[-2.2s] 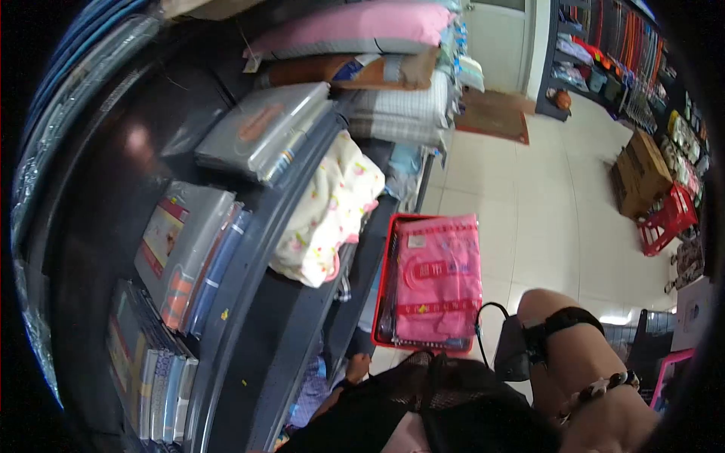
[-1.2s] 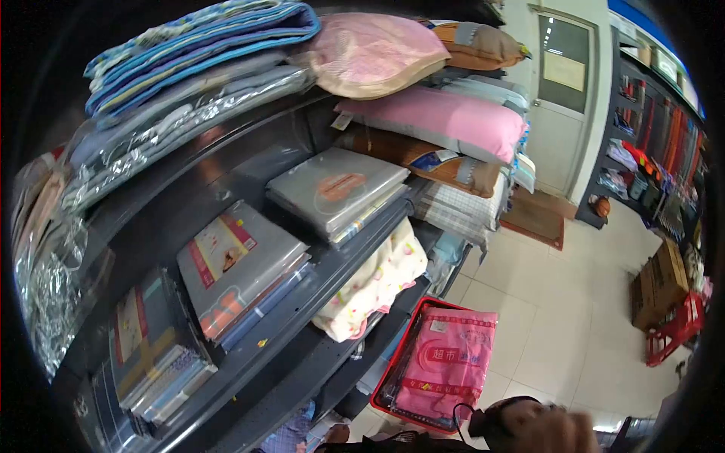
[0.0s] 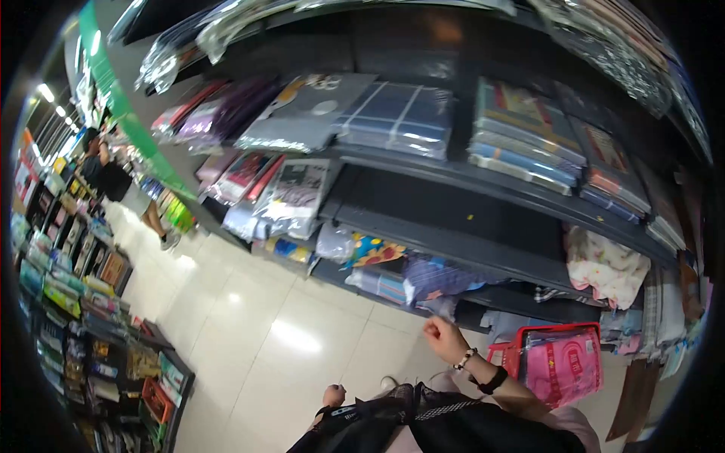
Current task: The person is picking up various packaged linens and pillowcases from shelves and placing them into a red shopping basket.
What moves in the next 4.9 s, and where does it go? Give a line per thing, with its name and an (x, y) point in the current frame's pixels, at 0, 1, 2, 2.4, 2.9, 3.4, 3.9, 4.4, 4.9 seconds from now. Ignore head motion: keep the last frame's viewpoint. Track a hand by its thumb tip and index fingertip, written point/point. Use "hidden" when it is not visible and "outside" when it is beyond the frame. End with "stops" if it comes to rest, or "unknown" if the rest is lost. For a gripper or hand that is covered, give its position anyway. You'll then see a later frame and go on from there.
gray-blue bedding package with photo label: (294, 195) (294, 195) (294, 195) (294, 195) (284, 191) (275, 186) (275, 186) (307, 212) (346, 304)
left hand: (342, 386)/(343, 393) (322, 391)/(323, 395) (269, 302)/(267, 304) (238, 199)/(244, 214) (253, 191)/(256, 204) (248, 193)/(250, 201) (244, 189)/(238, 197) (275, 202)/(267, 203) (321, 264)/(307, 251)
right hand: (430, 338)/(433, 334) (404, 328)/(407, 331) (333, 246)/(337, 252) (296, 204)/(304, 216) (292, 192)/(301, 203) (277, 190)/(283, 193) (270, 202)/(272, 206) (284, 237)/(286, 244) (317, 332)/(312, 338)

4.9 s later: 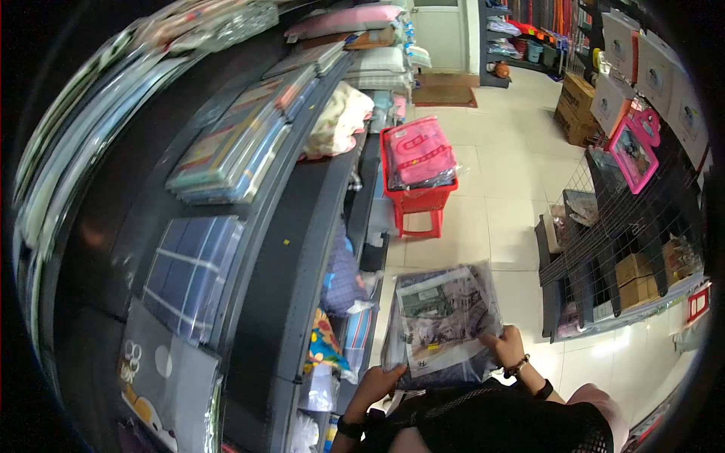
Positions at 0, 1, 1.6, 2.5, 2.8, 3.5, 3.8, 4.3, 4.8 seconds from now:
gray-blue bedding package with photo label: (444, 325) (473, 228) (425, 151) (423, 142) (423, 149) (420, 142) (426, 142) (437, 145) (437, 145)
left hand: (405, 367)/(390, 390) (428, 225)/(415, 241) (390, 161)/(383, 173) (412, 145)/(405, 161) (412, 153)/(404, 168) (413, 150)/(404, 166) (412, 157)/(404, 171) (398, 212)/(401, 220) (478, 318)/(481, 317)
right hand: (485, 338)/(490, 343) (501, 218)/(503, 226) (444, 130)/(447, 135) (447, 137)/(458, 145) (446, 141)/(452, 148) (436, 137)/(423, 123) (433, 143)/(421, 131) (440, 148)/(426, 135) (451, 220)/(443, 220)

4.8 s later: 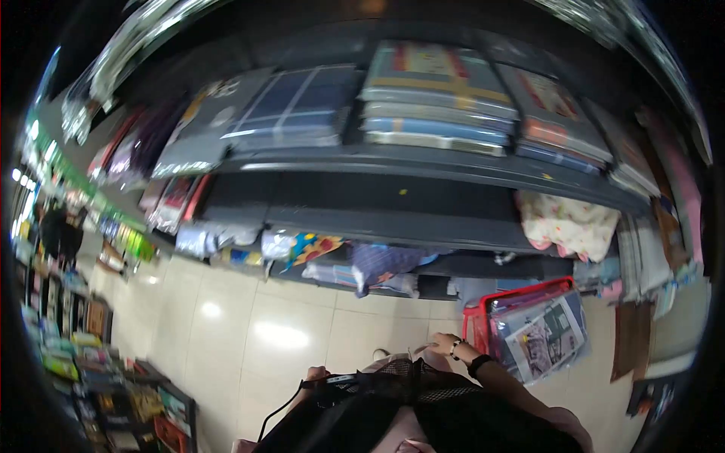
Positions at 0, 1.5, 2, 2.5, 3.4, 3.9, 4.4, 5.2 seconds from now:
pink pillowcase package with red picture label: (172, 204) (172, 204) (172, 204) (167, 202) (137, 204) (136, 195) (141, 187) (141, 187)
left hand: (328, 370)/(330, 373) (244, 373)/(251, 376) (183, 358)/(187, 358) (137, 270)/(145, 274) (126, 216)/(126, 211) (124, 202)/(127, 206) (130, 204)/(133, 212) (153, 231)/(155, 234)
right hand: (430, 351)/(435, 342) (255, 292)/(258, 293) (165, 222)/(170, 228) (161, 209)/(163, 212) (134, 209)/(137, 212) (134, 196)/(140, 197) (142, 201)/(145, 196) (172, 310)/(170, 312)

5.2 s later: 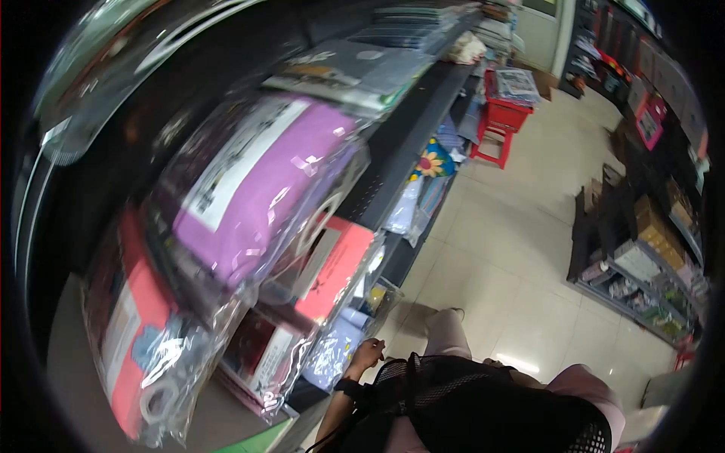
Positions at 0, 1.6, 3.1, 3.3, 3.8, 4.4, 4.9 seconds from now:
gray-blue bedding package with photo label: (515, 85) (515, 85) (520, 79) (518, 82) (519, 73) (530, 68) (547, 77)
left hand: (382, 342)/(382, 348) (481, 140)/(478, 146) (511, 65)/(506, 69) (511, 70)/(505, 73) (506, 58)/(506, 64) (519, 41)/(520, 46) (540, 52)/(540, 57)
right hand: (481, 366)/(483, 370) (547, 190)/(545, 193) (538, 74)/(544, 79) (536, 74)/(540, 79) (534, 56)/(532, 58) (546, 50)/(546, 54) (564, 58)/(564, 63)

